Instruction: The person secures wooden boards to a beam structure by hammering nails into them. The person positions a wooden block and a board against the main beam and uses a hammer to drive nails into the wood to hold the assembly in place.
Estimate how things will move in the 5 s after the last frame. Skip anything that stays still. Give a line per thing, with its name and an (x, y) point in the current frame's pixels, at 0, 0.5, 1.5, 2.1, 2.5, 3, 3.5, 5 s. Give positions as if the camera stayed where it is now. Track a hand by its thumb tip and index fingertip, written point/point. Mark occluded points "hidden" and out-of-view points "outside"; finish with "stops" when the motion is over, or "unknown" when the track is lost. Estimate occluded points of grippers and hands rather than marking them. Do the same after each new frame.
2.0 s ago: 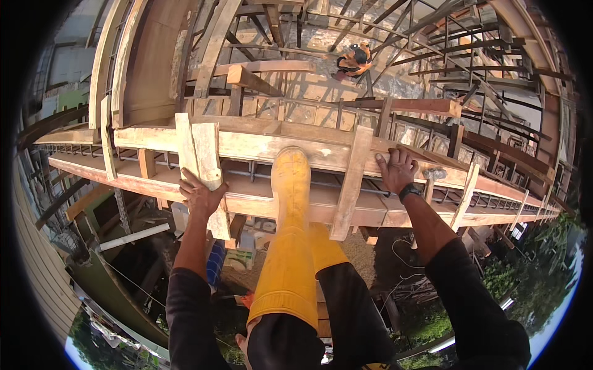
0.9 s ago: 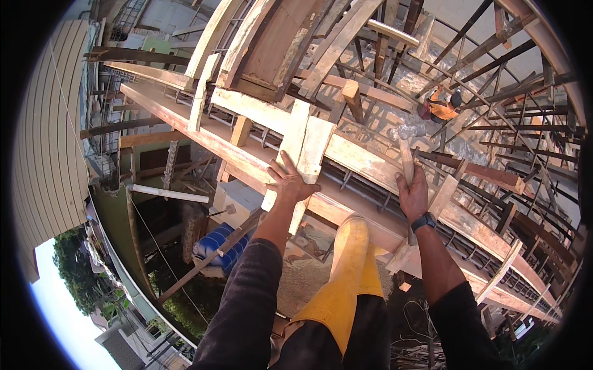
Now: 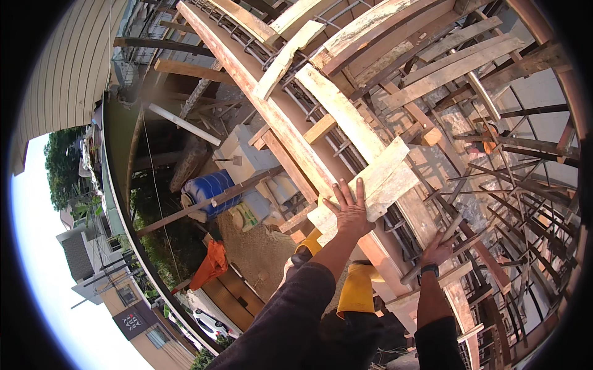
straight pale wooden board: (369, 178) (367, 177) (366, 184) (366, 184) (366, 184) (366, 184) (366, 184) (338, 118)
tapered cement-stained wooden board: (382, 197) (381, 197) (374, 208) stops
small wooden block: (320, 129) (320, 129) (320, 129) (326, 127) (319, 119) (314, 116) stops
left hand: (375, 225)/(356, 179) (376, 225)/(356, 178) (335, 137)/(319, 115) (332, 135)/(320, 125) (324, 127)/(313, 113) (316, 126)/(307, 107) (345, 181)/(341, 156) (316, 157)/(307, 124)
right hand: (442, 229)/(443, 236) (441, 228)/(443, 233) (449, 235)/(453, 242) (448, 231)/(452, 239) stops

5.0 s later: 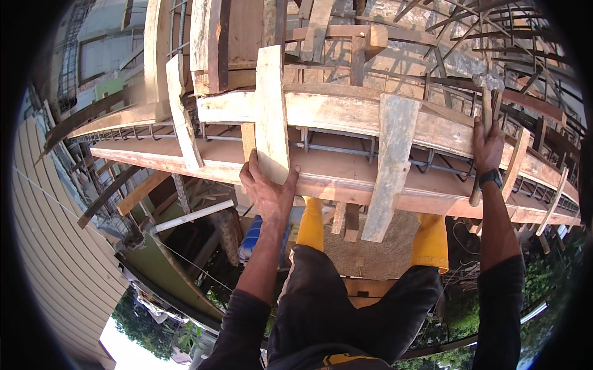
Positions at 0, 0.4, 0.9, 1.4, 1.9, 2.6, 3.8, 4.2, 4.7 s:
straight pale wooden board: (271, 118) (348, 126) (435, 155) stops
tapered cement-stained wooden board: (392, 166) (392, 166) (390, 162) (351, 165) (292, 122) (299, 128) (288, 137) (265, 132) (280, 129)
left hand: (293, 171)/(254, 152) (334, 211)/(306, 172) (384, 190)/(369, 171) (349, 180)/(349, 175) (308, 163)/(290, 138) (311, 162)/(276, 143) (306, 159)/(274, 141) (285, 158)/(256, 143) (295, 153)/(261, 137)

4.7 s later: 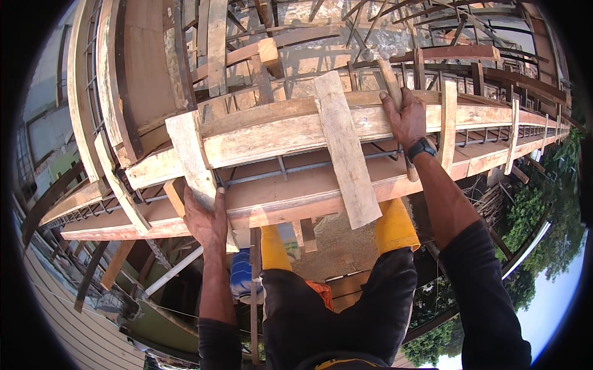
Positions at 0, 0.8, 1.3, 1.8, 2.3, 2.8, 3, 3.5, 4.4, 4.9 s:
hammer with wooden handle: (391, 85) (400, 83) (400, 83) (400, 82) (399, 82) (399, 81) (399, 82) (398, 81) (404, 80) (401, 78)
tapered cement-stained wooden board: (200, 174) (206, 183) (206, 183) (204, 181) (193, 182) (192, 179) (190, 176) (193, 184) stops
left hand: (219, 192)/(186, 187) (188, 194)/(160, 197) (187, 197)/(173, 198) (215, 199)/(179, 196) (216, 195)/(182, 196) (219, 194)/(184, 192) (219, 194)/(183, 190) (265, 337)/(261, 336) (264, 336)/(262, 324) (270, 348)/(269, 338)

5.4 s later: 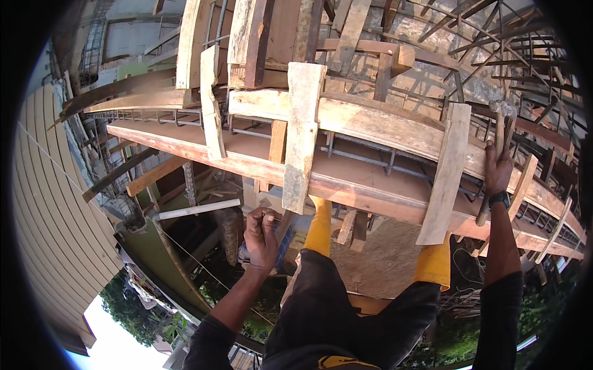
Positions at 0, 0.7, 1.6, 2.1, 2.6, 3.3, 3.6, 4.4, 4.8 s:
hammer with wooden handle: (499, 134) (503, 137) (351, 126) (347, 119) (363, 117) (388, 122) (371, 97) (290, 94) (296, 84)
tapered cement-stained wooden board: (301, 136) (306, 118) (314, 127) (316, 126) (311, 129) (318, 124) stops
left hand: (269, 216)/(270, 214) (292, 111)/(294, 107) (314, 110)/(308, 105) (317, 108)/(312, 102) (312, 116)/(303, 98) (284, 121)/(272, 111) (285, 117)/(274, 109) stops
right hand: (491, 143)/(495, 145) (493, 143)/(500, 143) (357, 164)/(370, 141) (356, 150)/(369, 133) (377, 158)/(383, 143) (372, 162)/(387, 144) (377, 127)/(391, 110) (312, 108)/(351, 101) (305, 130)/(344, 120)

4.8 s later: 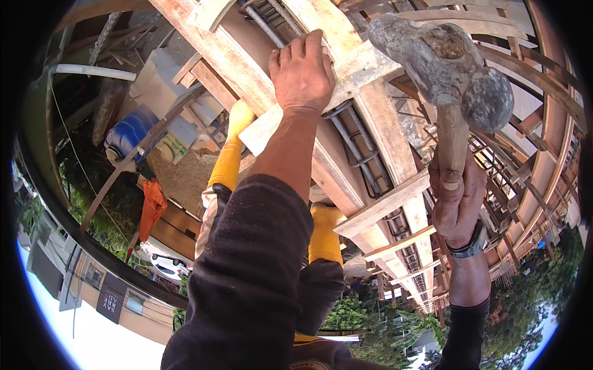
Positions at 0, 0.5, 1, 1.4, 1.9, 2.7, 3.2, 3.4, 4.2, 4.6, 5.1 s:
hammer with wooden handle: (449, 106) (401, 100) (399, 92) (411, 90) (451, 169) (395, 96) (404, 117) (417, 130) (407, 124) (406, 116) (406, 112)
tapered cement-stained wooden board: (334, 85) (334, 84) (331, 85) (332, 84) (337, 82) (348, 74) (339, 75) (340, 77) (342, 82) stops
left hand: (322, 52)/(317, 33) (325, 54)/(319, 32) (321, 52)/(316, 33) (320, 50)/(316, 32) (320, 54)/(315, 35) (312, 54)/(308, 33) (312, 60)/(307, 37) (319, 65)/(313, 42) (302, 38)/(298, 28) (353, 14)/outside outside
right hand: (448, 169)/(435, 157) (410, 146)/(419, 137) (408, 127)/(417, 123) (412, 126)/(414, 130) (429, 148)/(411, 146) (395, 128)/(395, 143) (393, 135)/(400, 141) (398, 130)/(405, 142) (394, 134)/(401, 145) (391, 130)/(399, 143) (390, 126)/(401, 138)

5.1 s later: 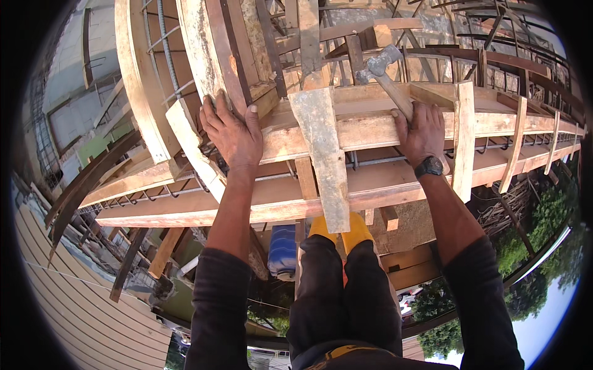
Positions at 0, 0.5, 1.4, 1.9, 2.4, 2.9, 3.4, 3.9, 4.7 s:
hammer with wooden handle: (389, 85) (390, 85) (387, 84) (392, 86) (388, 84) (394, 89) (398, 96) (403, 100) (408, 109)
small wooden block: (306, 177) (305, 172) (298, 176) (309, 197) (291, 179) (287, 177) (283, 179) (284, 178) (290, 181)
left hand: (254, 109)/(220, 94) (316, 176)/(297, 171) (309, 182)/(292, 177) (319, 207)/(307, 199) (298, 187)/(283, 180) (293, 183)/(278, 179) (286, 181)/(274, 182) (281, 180)/(273, 176) (284, 184)/(267, 162)

